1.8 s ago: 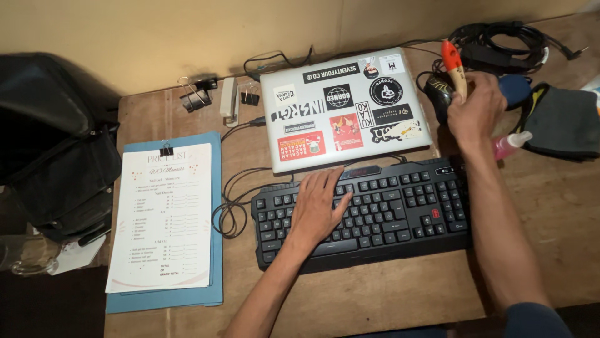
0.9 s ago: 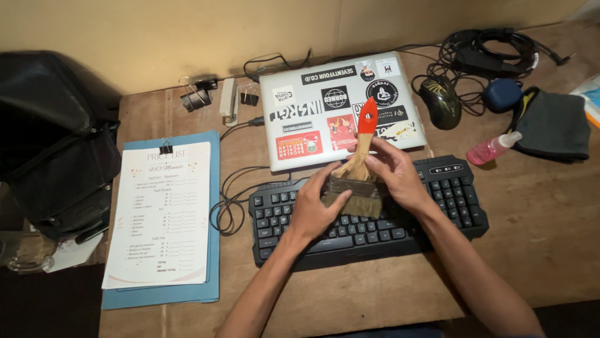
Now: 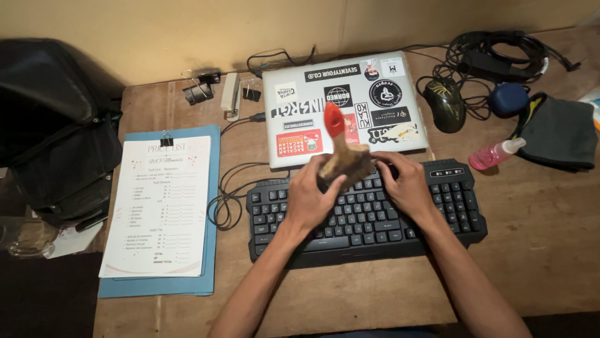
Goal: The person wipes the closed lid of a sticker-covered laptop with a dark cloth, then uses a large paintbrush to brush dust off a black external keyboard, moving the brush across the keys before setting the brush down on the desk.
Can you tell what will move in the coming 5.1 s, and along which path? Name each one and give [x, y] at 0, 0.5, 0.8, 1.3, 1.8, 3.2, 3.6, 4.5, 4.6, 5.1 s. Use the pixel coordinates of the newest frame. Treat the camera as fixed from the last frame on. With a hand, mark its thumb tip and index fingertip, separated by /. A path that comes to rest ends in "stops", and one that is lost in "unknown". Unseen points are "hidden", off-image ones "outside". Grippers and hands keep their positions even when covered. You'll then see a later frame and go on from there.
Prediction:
large paintbrush with red-tipped handle: [343, 156] [338, 153] [356, 175] [353, 166] [348, 156] [367, 174] [371, 177] [352, 162] [363, 169] [368, 179]
left hand: [344, 179]/[329, 161] [342, 175]/[327, 156] [355, 200]/[342, 175] [353, 189]/[339, 164] [349, 180]/[333, 157] [365, 199]/[354, 176] [365, 204]/[355, 180] [353, 181]/[338, 165] [362, 195]/[346, 176] [356, 192]/[353, 178]
right hand: [380, 163]/[376, 152] [384, 160]/[378, 151] [383, 162]/[380, 151] [383, 162]/[380, 152] [387, 161]/[382, 151] [394, 161]/[386, 153] stops

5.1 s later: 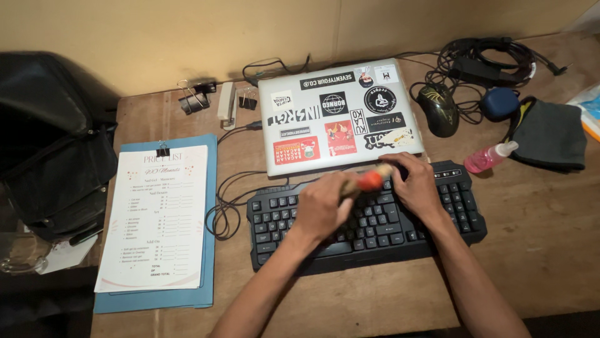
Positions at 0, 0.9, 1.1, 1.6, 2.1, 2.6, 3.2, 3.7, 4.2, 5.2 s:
large paintbrush with red-tipped handle: [366, 183] [364, 180] [386, 207] [377, 199] [383, 213] [361, 184] [370, 209] [354, 198] [347, 186] [373, 195]
left hand: [354, 196]/[350, 182] [357, 198]/[351, 182] [366, 220]/[366, 201] [372, 219]/[360, 197] [367, 233]/[364, 207] [353, 203]/[344, 184] [362, 235]/[356, 208] [337, 211]/[335, 190] [343, 206]/[338, 179] [354, 203]/[354, 178]

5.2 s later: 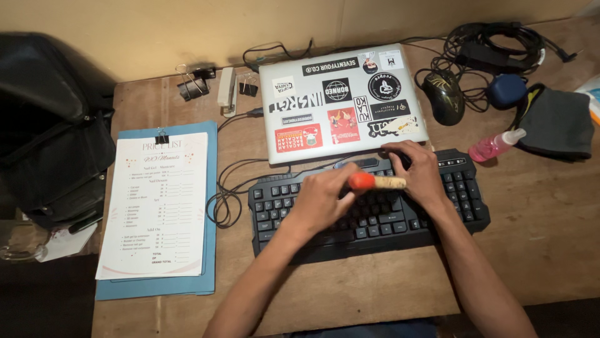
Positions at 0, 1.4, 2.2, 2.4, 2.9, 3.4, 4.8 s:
large paintbrush with red-tipped handle: [373, 183] [333, 172] [353, 167] [374, 179] [376, 185] [385, 210] [347, 180]
left hand: [354, 191]/[354, 166] [332, 185]/[337, 177] [340, 188]/[345, 166] [354, 191]/[360, 174] [370, 205]/[366, 190] [371, 229]/[373, 207] [332, 193]/[336, 177]
right hand: [390, 155]/[385, 146] [390, 154]/[384, 146] [403, 145]/[388, 137] [403, 146]/[388, 137] [404, 147]/[387, 137] [399, 146]/[388, 138] [368, 172]/[368, 157]

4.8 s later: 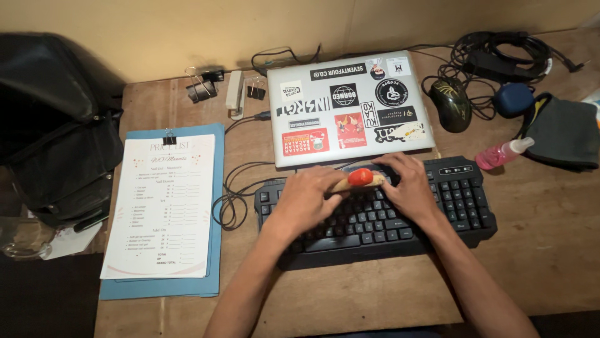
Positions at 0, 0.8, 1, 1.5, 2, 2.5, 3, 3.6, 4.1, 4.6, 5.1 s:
large paintbrush with red-tipped handle: [357, 182] [364, 191] [332, 178] [362, 181] [334, 175] [298, 168] [320, 170] [327, 176] [353, 183] [339, 178] [325, 176]
black external keyboard: [374, 212] [386, 209] [386, 208] stops
left hand: [342, 195]/[346, 180] [345, 199]/[357, 179] [319, 192]/[325, 183] [344, 193]/[355, 177] [317, 190]/[327, 172] [291, 188]/[291, 176] [310, 187]/[317, 172] [315, 190]/[326, 174] [336, 192]/[344, 175] [324, 192]/[334, 173] [310, 191]/[318, 174]
right hand: [377, 175]/[378, 160] [385, 167]/[390, 159] [386, 167]/[389, 158] [379, 169]/[378, 159] [376, 167]/[377, 162] stops

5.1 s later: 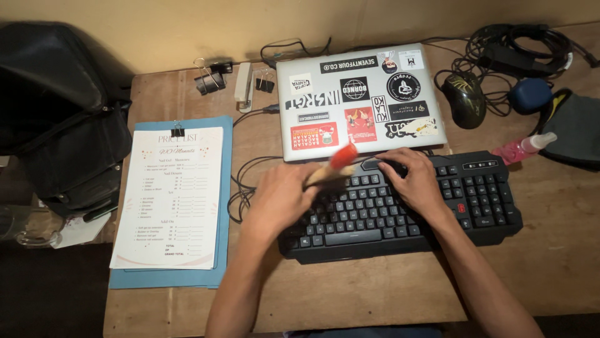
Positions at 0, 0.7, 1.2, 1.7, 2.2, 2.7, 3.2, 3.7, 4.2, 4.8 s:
large paintbrush with red-tipped handle: [331, 173] [325, 167] [361, 177] [304, 166] [323, 170] [337, 172] [378, 189] [364, 179] [344, 175] [322, 169]
black external keyboard: [397, 207] [406, 208] [414, 207] stops
left hand: [315, 188]/[324, 171] [314, 184]/[317, 168] [343, 187]/[351, 172] [294, 182]/[300, 171] [313, 186]/[320, 172] [328, 187]/[332, 173] [360, 193]/[373, 175] [348, 189]/[354, 173] [325, 186]/[334, 175] [305, 181]/[317, 169]
right hand: [380, 165]/[380, 156] [389, 165]/[389, 158] [390, 168]/[392, 154] [388, 168]/[388, 157] [387, 168]/[387, 156] [386, 168]/[387, 156] [401, 156]/[398, 152] [387, 166]/[387, 155] [384, 167]/[386, 156] [378, 167]/[376, 160]

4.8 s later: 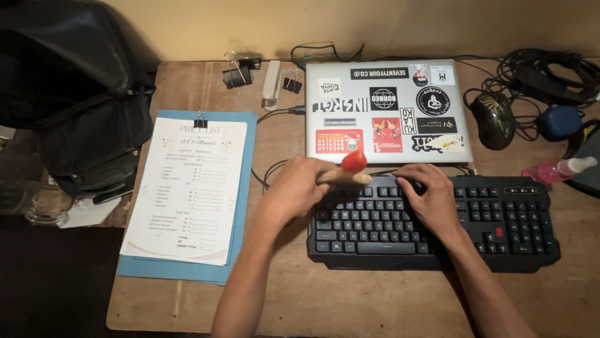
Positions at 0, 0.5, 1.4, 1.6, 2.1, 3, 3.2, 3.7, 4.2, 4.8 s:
large paintbrush with red-tipped handle: [345, 176] [327, 159] [321, 177] [322, 157] [345, 178] [334, 175] [377, 188] [346, 169] stops
left hand: [328, 186]/[340, 175] [317, 170]/[320, 158] [313, 197]/[311, 183] [313, 176]/[313, 169] [335, 197]/[347, 177] [315, 189]/[328, 174] [359, 195]/[372, 176] [328, 188]/[332, 184] [325, 187]/[338, 172] [327, 183]/[332, 178]

